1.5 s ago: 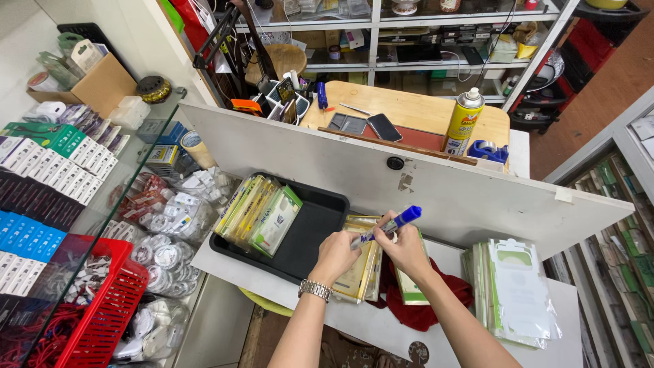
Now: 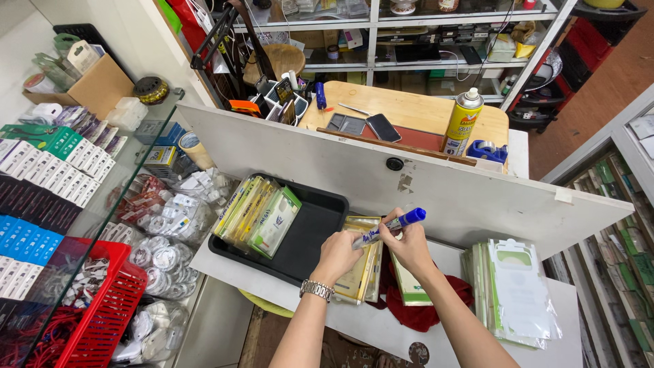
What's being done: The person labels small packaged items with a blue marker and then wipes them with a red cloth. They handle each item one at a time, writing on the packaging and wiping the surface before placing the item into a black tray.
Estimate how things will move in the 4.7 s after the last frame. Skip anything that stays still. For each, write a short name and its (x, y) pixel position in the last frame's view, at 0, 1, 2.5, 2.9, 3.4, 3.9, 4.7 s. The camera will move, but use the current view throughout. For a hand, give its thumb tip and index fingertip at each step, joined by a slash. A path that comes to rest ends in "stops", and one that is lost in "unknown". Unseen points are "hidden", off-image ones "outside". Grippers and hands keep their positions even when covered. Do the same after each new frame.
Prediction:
blue marker: (403, 221) (325, 226) (395, 242) (384, 244) (403, 221) (384, 231) (380, 241)
clear packet with white phone case: (370, 237) (308, 214) (305, 237) stops
tan packet with eagle logo: (354, 272) (354, 272) (359, 247) (358, 254) (373, 245) (354, 229) (351, 230)
left hand: (362, 250)/(365, 239) (296, 228)/(289, 221) (352, 260)/(354, 249) (349, 267)/(354, 254) (351, 237)/(361, 232) (345, 229)/(345, 219) (342, 226)/(344, 217)
right hand: (380, 226)/(385, 226) (311, 226)/(315, 218) (387, 239)/(393, 233) (368, 243)/(388, 232) (378, 223)/(392, 207) (367, 227)/(382, 213) (364, 241)/(376, 226)

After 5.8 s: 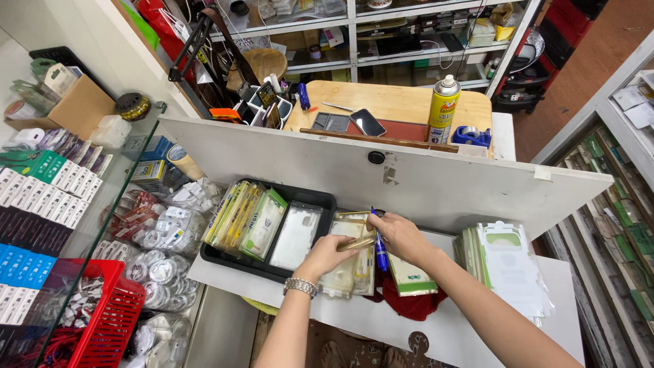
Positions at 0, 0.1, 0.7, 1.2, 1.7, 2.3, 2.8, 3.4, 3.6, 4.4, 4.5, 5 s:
blue marker: (379, 243) (377, 243) (373, 228) (369, 230) (371, 228) (374, 225) (377, 224) (381, 220) (379, 220) (405, 212) (403, 218) (324, 231)
tan packet with eagle logo: (358, 243) (358, 242) (360, 228) (361, 226) (360, 226) (360, 226) (360, 228) (359, 230) (358, 230) (357, 227) (354, 225) (300, 210)
left hand: (355, 253)/(350, 242) (356, 251)/(352, 240) (351, 248)/(346, 241) (352, 246)/(346, 240) (351, 247)/(347, 240) (351, 246)/(347, 240) (352, 246)/(349, 241) (352, 246)/(348, 239) (352, 246)/(349, 239) (351, 244)/(346, 237) (348, 241)/(343, 235) (306, 234)/(300, 223)
right hand: (380, 234)/(370, 225) (380, 239)/(371, 226) (351, 235)/(356, 232) (350, 238)/(354, 232) (352, 235)/(356, 232) (353, 231)/(357, 227) (357, 230)/(361, 226) (361, 226)/(366, 223) (360, 226)/(365, 222) (380, 209)/(381, 206) (385, 209)/(384, 203) (302, 229)/(316, 223)

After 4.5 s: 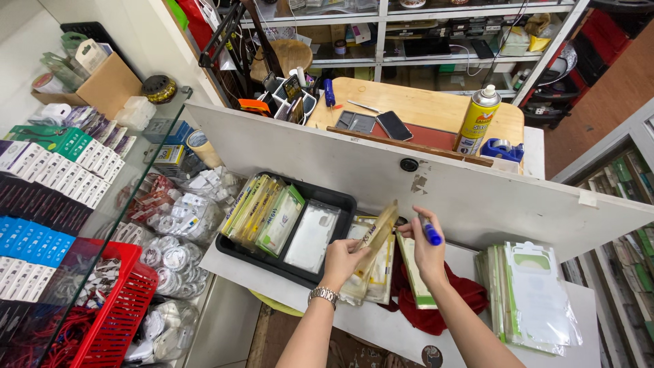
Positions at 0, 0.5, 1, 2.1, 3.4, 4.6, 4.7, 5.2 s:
blue marker: (430, 232) (346, 237) (358, 236) (296, 235) (393, 236) (410, 243) stops
clear packet with white phone case: (313, 236) (313, 236) (311, 223) (278, 209) (278, 221) stops
tan packet with eagle logo: (377, 234) (324, 214) (338, 226) (289, 215) (291, 226) stops
cream translucent packet: (356, 276) (356, 276) (356, 276) (356, 276) (361, 247) (379, 240) (390, 238) (386, 249)
left hand: (369, 250)/(364, 244) (328, 239)/(322, 228) (314, 252)/(304, 234) (268, 230)/(260, 221) (374, 265)/(359, 250) (373, 243)/(373, 230) (391, 252)/(387, 235) (382, 247)/(369, 198)
right hand: (412, 221)/(411, 214) (324, 234)/(338, 229) (344, 236)/(358, 228) (287, 230)/(296, 225) (386, 232)/(391, 224) (397, 241)/(394, 233) (391, 243)/(385, 234) (391, 240)/(387, 228)

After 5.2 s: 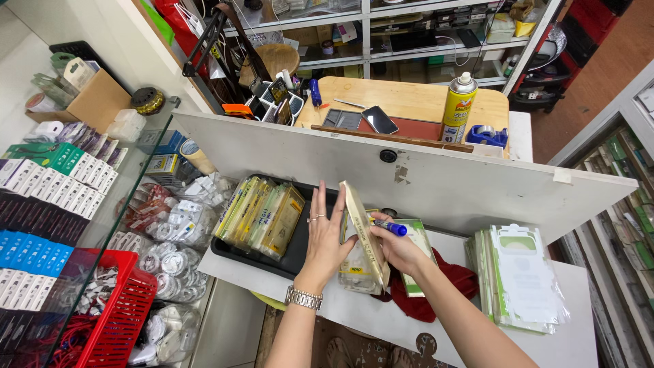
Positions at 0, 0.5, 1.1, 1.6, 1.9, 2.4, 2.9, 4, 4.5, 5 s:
blue marker: (389, 227) (430, 201) (388, 221) (383, 223) (385, 221) (386, 222) (386, 219) (390, 217) (392, 215) (397, 211)
left hand: (358, 232)/(342, 185) (355, 251)/(353, 245) (366, 251)/(360, 240) stops
right hand: (374, 227)/(371, 216) (405, 193)/(398, 187) (367, 228)/(375, 227) (364, 232)/(371, 228) (365, 228)/(371, 226) (366, 229)/(374, 227) (369, 226)/(376, 224) (370, 222)/(377, 220) (372, 221)/(379, 220) (377, 215)/(383, 216)

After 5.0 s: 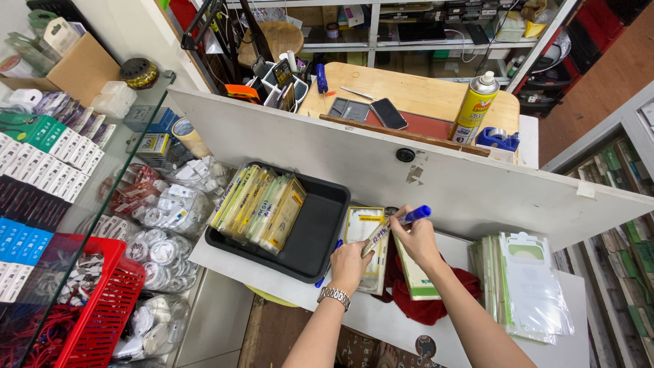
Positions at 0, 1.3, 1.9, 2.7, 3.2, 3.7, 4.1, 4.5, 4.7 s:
blue marker: (411, 216) (312, 213) (402, 232) (404, 237) (423, 226) (419, 216) (414, 216) (424, 219) (431, 231)
cream translucent packet: (378, 235) (297, 205) (293, 223) stops
clear packet with yellow trim: (364, 237) (364, 237) (367, 239) (386, 244) (394, 234) (377, 228) (372, 222) (381, 234) (385, 241)
left hand: (373, 254)/(368, 242) (286, 212)/(276, 201) (365, 249)/(347, 232) (374, 245)/(345, 225) (381, 234)/(376, 219) (367, 232)/(368, 220) (363, 232)/(362, 218) (374, 244)/(370, 231) (385, 250)/(381, 238)
right hand: (390, 218)/(395, 219) (301, 212)/(304, 206) (389, 229)/(393, 225) (402, 245)/(396, 223) (424, 234)/(416, 217) (410, 219)/(406, 211) (406, 216)/(401, 211) (406, 219)/(403, 203) (406, 228)/(403, 221)

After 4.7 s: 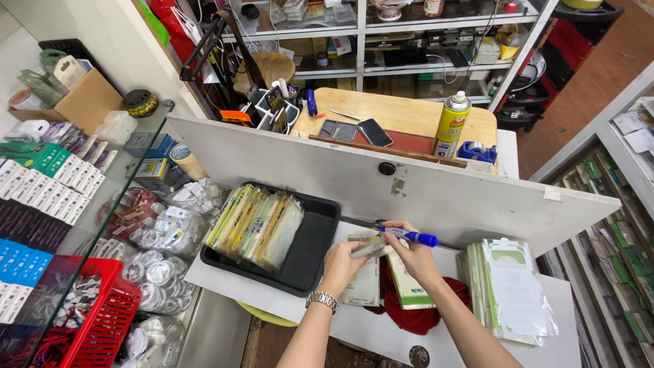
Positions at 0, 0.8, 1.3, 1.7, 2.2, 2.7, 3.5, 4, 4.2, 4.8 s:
blue marker: (411, 236) (413, 232) (414, 231) (414, 231) (420, 226) (419, 226) (422, 222) (424, 218) (433, 220) (325, 229)
clear packet with yellow trim: (370, 248) (379, 244) (379, 242) (378, 243) (380, 240) (380, 240) (380, 237) (381, 236) (374, 224) (293, 219)
left hand: (369, 257)/(365, 245) (375, 253)/(373, 240) (374, 251)/(373, 240) (373, 252)/(372, 241) (374, 250)/(372, 240) (374, 249)/(371, 240) (373, 248)/(371, 238) (372, 249)/(369, 238) (359, 241)/(355, 230) (288, 237)/(282, 232)
right hand: (387, 234)/(384, 228) (388, 234)/(391, 236) (388, 234)/(391, 237) (388, 233)/(391, 236) (394, 228)/(398, 232) (394, 228)/(397, 231) (397, 223)/(400, 227) (397, 221)/(399, 227) (418, 207)/(419, 198) (313, 228)/(315, 223)

